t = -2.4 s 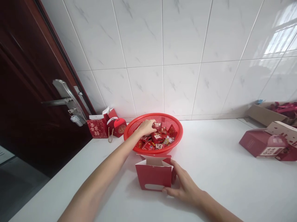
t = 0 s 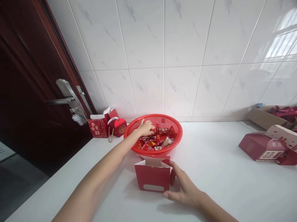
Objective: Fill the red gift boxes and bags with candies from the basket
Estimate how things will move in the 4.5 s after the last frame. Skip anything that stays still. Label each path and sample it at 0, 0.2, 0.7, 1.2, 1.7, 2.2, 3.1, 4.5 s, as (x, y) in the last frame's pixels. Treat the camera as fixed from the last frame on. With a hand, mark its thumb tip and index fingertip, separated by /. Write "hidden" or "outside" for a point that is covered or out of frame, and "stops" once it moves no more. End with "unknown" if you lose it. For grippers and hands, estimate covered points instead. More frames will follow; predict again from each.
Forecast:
red and yellow candy packet: hidden hidden hidden (163, 130) (163, 135) (173, 142) (170, 141) (170, 123)
left hand: (155, 132)/(152, 132) (156, 121)/(151, 127) (163, 129)/(160, 133) (155, 126)/(151, 129) (156, 142)/(155, 143) (156, 152)/(156, 148) (161, 122)/(160, 125) unknown
right hand: (163, 197)/(163, 161) (168, 193)/(164, 161) (162, 126)/(163, 127) (163, 120)/(166, 123) (161, 126)/(166, 128) (167, 135)/(171, 135) (165, 138)/(168, 137) (166, 125)/(168, 124)

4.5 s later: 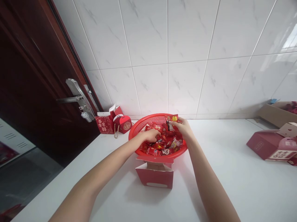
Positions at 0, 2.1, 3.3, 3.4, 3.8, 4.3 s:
red candy with white label: hidden (155, 141) (164, 128) (163, 128) (158, 124) (162, 125)
right hand: (169, 122)/(171, 121) (170, 124)/(171, 121) (167, 124)/(168, 122) (167, 124)/(168, 122) (167, 124)/(167, 121) (164, 126)/(164, 122)

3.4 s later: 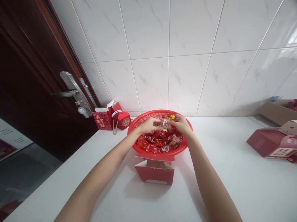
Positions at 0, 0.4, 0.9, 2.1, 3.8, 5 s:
red candy with white label: (163, 125) (158, 121) (162, 121) (160, 123) (163, 122) (164, 123)
left hand: (166, 131)/(167, 128) (157, 116)/(160, 116) (158, 118)/(164, 117) (160, 118)/(161, 119) (162, 118)/(161, 116) (164, 123)/(162, 116)

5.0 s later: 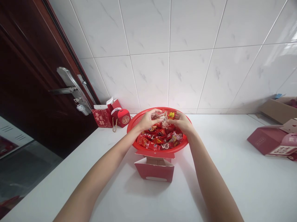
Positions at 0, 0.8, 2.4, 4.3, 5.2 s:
red gift box with window: (155, 168) (155, 168) (155, 168) (155, 168) (159, 178)
red and yellow candy packet: (171, 116) (175, 115) (174, 115) (171, 126) (170, 140)
red candy with white label: (164, 120) (168, 120) (168, 120) (156, 139) (161, 158)
left hand: (164, 120)/(162, 113) (155, 137)/(162, 137) unknown
right hand: (165, 121)/(167, 115) (169, 120)/(171, 114) (170, 119)/(171, 114) (164, 145)/(168, 128) (167, 150)/(166, 145)

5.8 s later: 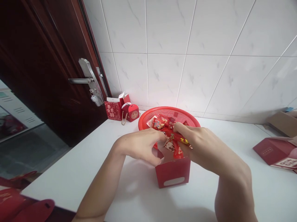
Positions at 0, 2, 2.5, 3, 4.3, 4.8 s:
red gift box with window: (173, 169) (184, 163) (197, 148) (192, 122) (179, 130) (176, 132)
red and yellow candy packet: (182, 141) (198, 189) hidden hidden (183, 127) (178, 136)
left hand: (158, 162)/(161, 155) (172, 166)/(172, 172) (176, 161)/(196, 155) (169, 135)/(189, 133) (163, 128)/(185, 115) (164, 132)/(186, 123)
right hand: (184, 141)/(181, 143) (203, 196)/(185, 191) unknown

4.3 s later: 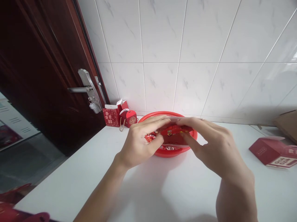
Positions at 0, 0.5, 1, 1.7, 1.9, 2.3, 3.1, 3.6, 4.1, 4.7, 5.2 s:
red gift box with window: (171, 134) (169, 136) (168, 141) (172, 145) (173, 146) (171, 156) (178, 157) (176, 155) (181, 152) (170, 140) (169, 141)
red and yellow candy packet: (175, 131) (172, 140) (168, 146) (173, 153) (173, 155) (172, 159) (178, 166) (177, 159) (176, 151) hidden hidden
left hand: (158, 133)/(177, 120) (159, 137)/(178, 127) (156, 141)/(174, 131) (159, 144)/(178, 134) (160, 146)/(180, 135) (161, 150)/(184, 141) (166, 155)/(189, 145) (167, 156)/(190, 145) (166, 148)/(182, 137) (165, 130)/(163, 110) (163, 122)/(161, 113)
right hand: (188, 130)/(176, 131) (187, 139)/(175, 143) (179, 144)/(170, 152) (190, 150)/(177, 154) (183, 149)/(176, 160) (183, 155)/(175, 164) (178, 163)/(178, 178) (178, 164)/(174, 178) unknown

